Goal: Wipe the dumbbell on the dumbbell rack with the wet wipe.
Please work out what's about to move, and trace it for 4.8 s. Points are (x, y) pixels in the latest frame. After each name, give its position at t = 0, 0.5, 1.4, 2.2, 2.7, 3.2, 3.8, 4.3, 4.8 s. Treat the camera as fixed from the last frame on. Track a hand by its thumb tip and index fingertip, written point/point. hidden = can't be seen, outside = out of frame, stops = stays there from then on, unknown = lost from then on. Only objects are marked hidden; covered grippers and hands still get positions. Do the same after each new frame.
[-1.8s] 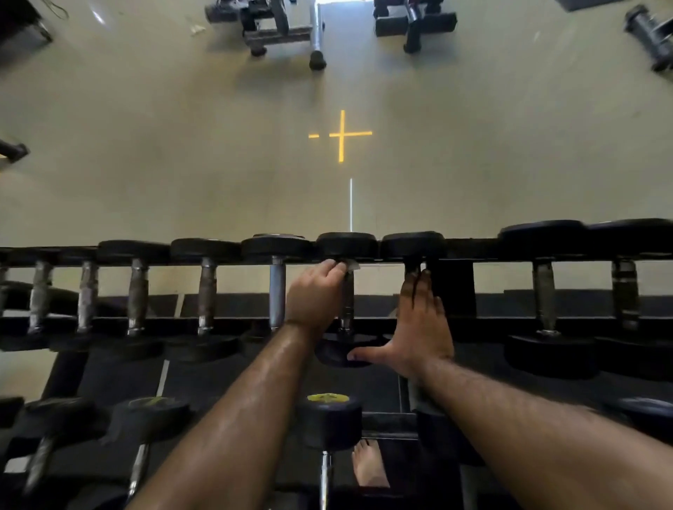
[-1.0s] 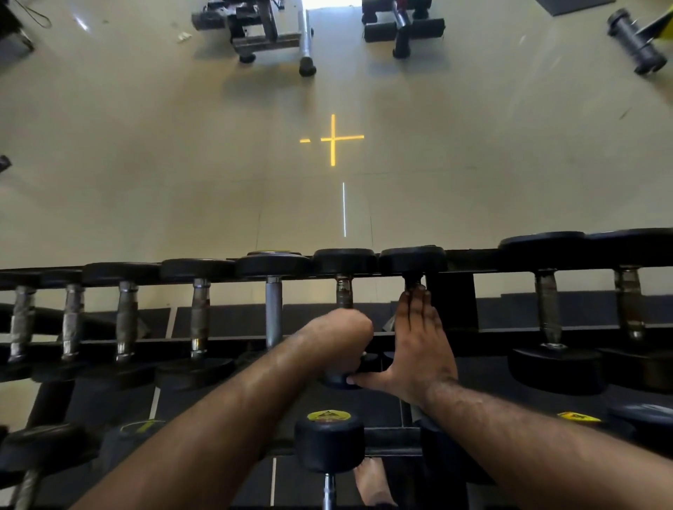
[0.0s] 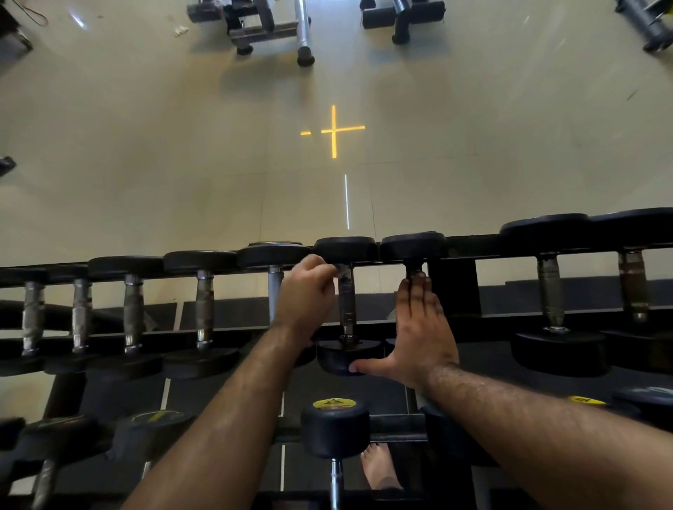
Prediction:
white wet wipe: (335, 282) (377, 340) (382, 323) (281, 309) (284, 315) (331, 276) (355, 297) (345, 293) (359, 339)
left hand: (331, 280)/(340, 278) (369, 341)/(375, 336) (370, 322)/(375, 319) (281, 311)/(282, 297) (281, 320)/(280, 304) (323, 289)/(326, 270) (341, 298)/(354, 290) (343, 293)/(350, 291) (360, 327)/(364, 323)
right hand: (350, 363)/(408, 278) (351, 365)/(408, 280) (351, 365)/(407, 280) (317, 390)/(316, 344) (333, 374)/(328, 347) (356, 370)/(404, 273) (354, 373)/(402, 279) (355, 374)/(399, 287) (358, 374)/(399, 285)

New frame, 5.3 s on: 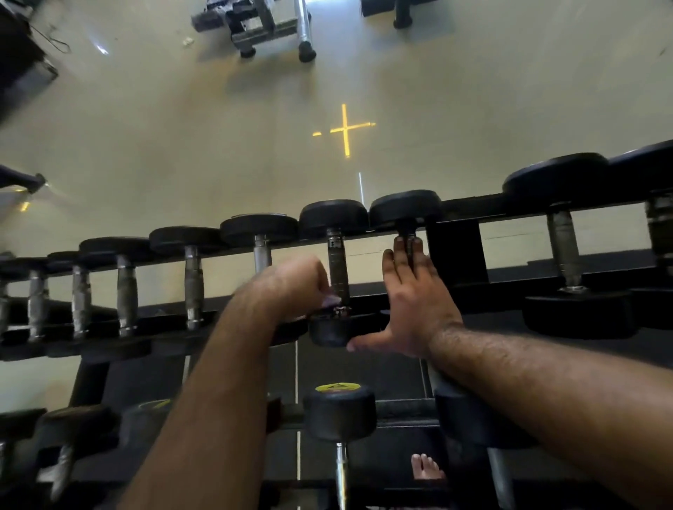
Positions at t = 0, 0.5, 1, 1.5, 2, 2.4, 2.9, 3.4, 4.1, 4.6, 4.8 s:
white wet wipe: (330, 301) (377, 310) (305, 279) (273, 274) (307, 249) (349, 269) (356, 310) (323, 241) (342, 313) (348, 278) (363, 304)
left hand: (326, 296)/(328, 293) (358, 311)/(369, 310) (298, 283)/(306, 269) (261, 287)/(271, 267) (293, 259)/(298, 240) (346, 279)/(355, 267) (347, 301)/(352, 300) (308, 247)/(315, 242) (328, 305)/(339, 304) (342, 277)/(347, 272) (346, 312)/(353, 308)
right hand: (344, 342)/(390, 247) (345, 344)/(390, 247) (340, 363)/(337, 307) (320, 338)/(319, 319) (339, 331)/(385, 235) (345, 352)/(377, 250) (350, 354)/(379, 268) (348, 355)/(373, 261) (352, 355)/(375, 266) stops

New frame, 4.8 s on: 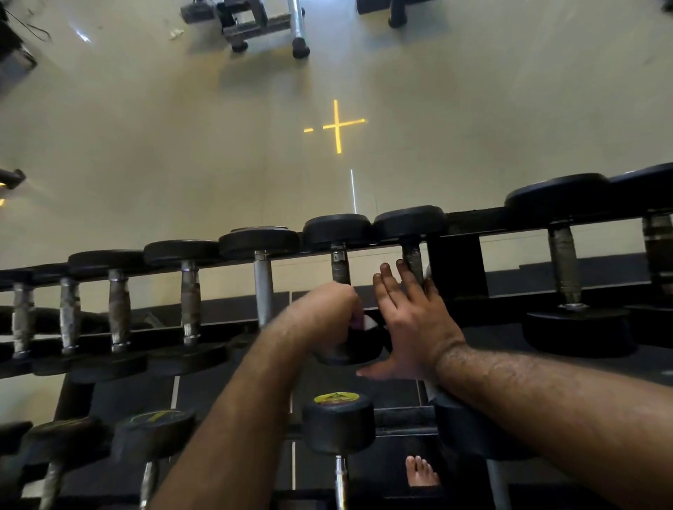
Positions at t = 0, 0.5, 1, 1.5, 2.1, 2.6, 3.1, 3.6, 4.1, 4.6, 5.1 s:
white wet wipe: (367, 322) (320, 322) (349, 314) (372, 308) (425, 293) (445, 279) (433, 234) (434, 303) (425, 267) (436, 263) (424, 303)
left hand: (350, 330)/(356, 325) (322, 313)/(322, 311) (340, 315)/(343, 300) (371, 307)/(364, 295) (416, 298)/(421, 282) (435, 282)/(442, 265) (424, 247)/(423, 226) (435, 297)/(440, 295) (419, 280)/(422, 281) (417, 274)/(433, 274) (416, 302)/(424, 301)
right hand: (359, 374)/(382, 282) (360, 374)/(381, 280) (355, 364)/(393, 264) (479, 343)/(508, 248) (510, 310)/(590, 209) (515, 312)/(566, 220) (516, 313)/(564, 220) (514, 314)/(562, 222) (515, 310)/(564, 219) (516, 317)/(557, 223) (495, 323)/(548, 225)

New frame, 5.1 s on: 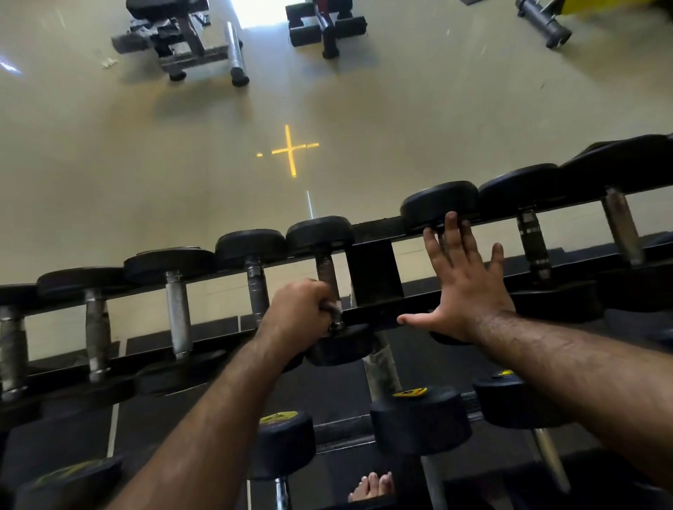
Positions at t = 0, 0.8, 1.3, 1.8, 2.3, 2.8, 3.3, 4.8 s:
white wet wipe: (334, 308) (319, 279) (335, 326) (345, 309) (261, 297) (269, 299) (320, 262) (317, 272)
left hand: (327, 307)/(335, 306) (317, 283)/(323, 280) (321, 322)/(335, 327) (340, 308)/(351, 308) (248, 304)/(260, 283) (259, 304)/(269, 284) (313, 264)/(320, 259) (314, 279)/(316, 281)
right hand: (395, 320)/(431, 226) (396, 322)/(430, 227) (395, 323)/(429, 228) (399, 323)/(426, 234) (310, 350)/(308, 330) (324, 367)/(319, 329) (395, 318)/(430, 234) (401, 317)/(430, 242)

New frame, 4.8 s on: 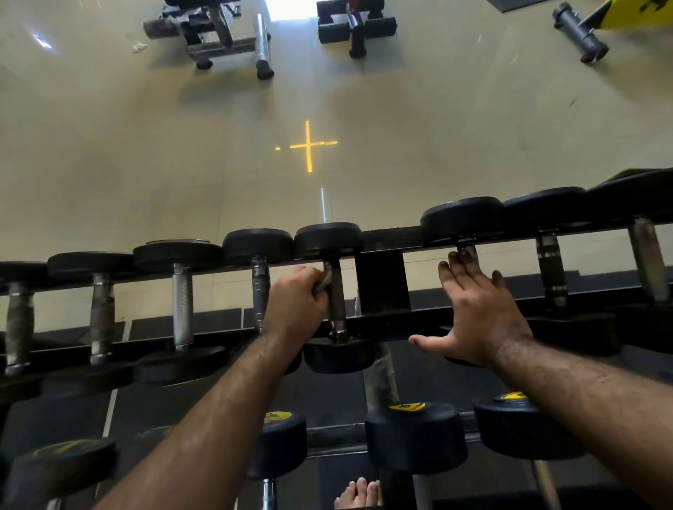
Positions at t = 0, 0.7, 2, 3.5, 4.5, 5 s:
white wet wipe: (325, 277) (364, 329) (263, 306) (292, 286) (336, 330) (350, 269)
left hand: (321, 284)/(323, 286) (362, 325)/(363, 325) (259, 317)/(272, 299) (290, 290)/(293, 277) (324, 325)/(334, 325) (334, 272)/(345, 269)
right hand: (407, 333)/(443, 257) (406, 336)/(443, 258) (287, 382)/(313, 341) (355, 368)/(360, 299) (406, 336)/(436, 263) (408, 335)/(436, 263)

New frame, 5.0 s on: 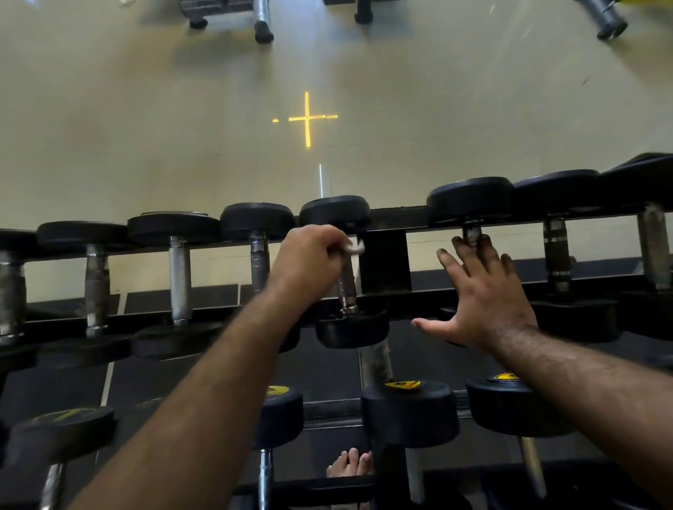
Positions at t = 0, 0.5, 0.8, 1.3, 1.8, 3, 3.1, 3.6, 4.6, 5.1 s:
white wet wipe: (354, 248) (369, 281) (350, 236) (338, 237) (413, 270) (501, 233) (500, 254) (501, 267) (502, 298) (511, 302)
left hand: (338, 251)/(349, 249) (358, 283)/(370, 285) (334, 243)/(337, 248) (331, 240)/(332, 240) (413, 271)/(417, 273) (487, 249)/(494, 238) (482, 271)/(501, 263) (488, 295)/(494, 293) (495, 294)/(511, 290) (506, 301)/(511, 297)
right hand: (411, 317)/(442, 245) (412, 320)/(441, 248) (412, 320)/(441, 250) (412, 322)/(440, 253) (429, 313)/(447, 248) (531, 327)/(567, 215) (531, 331)/(567, 214) (531, 333)/(559, 218) stops

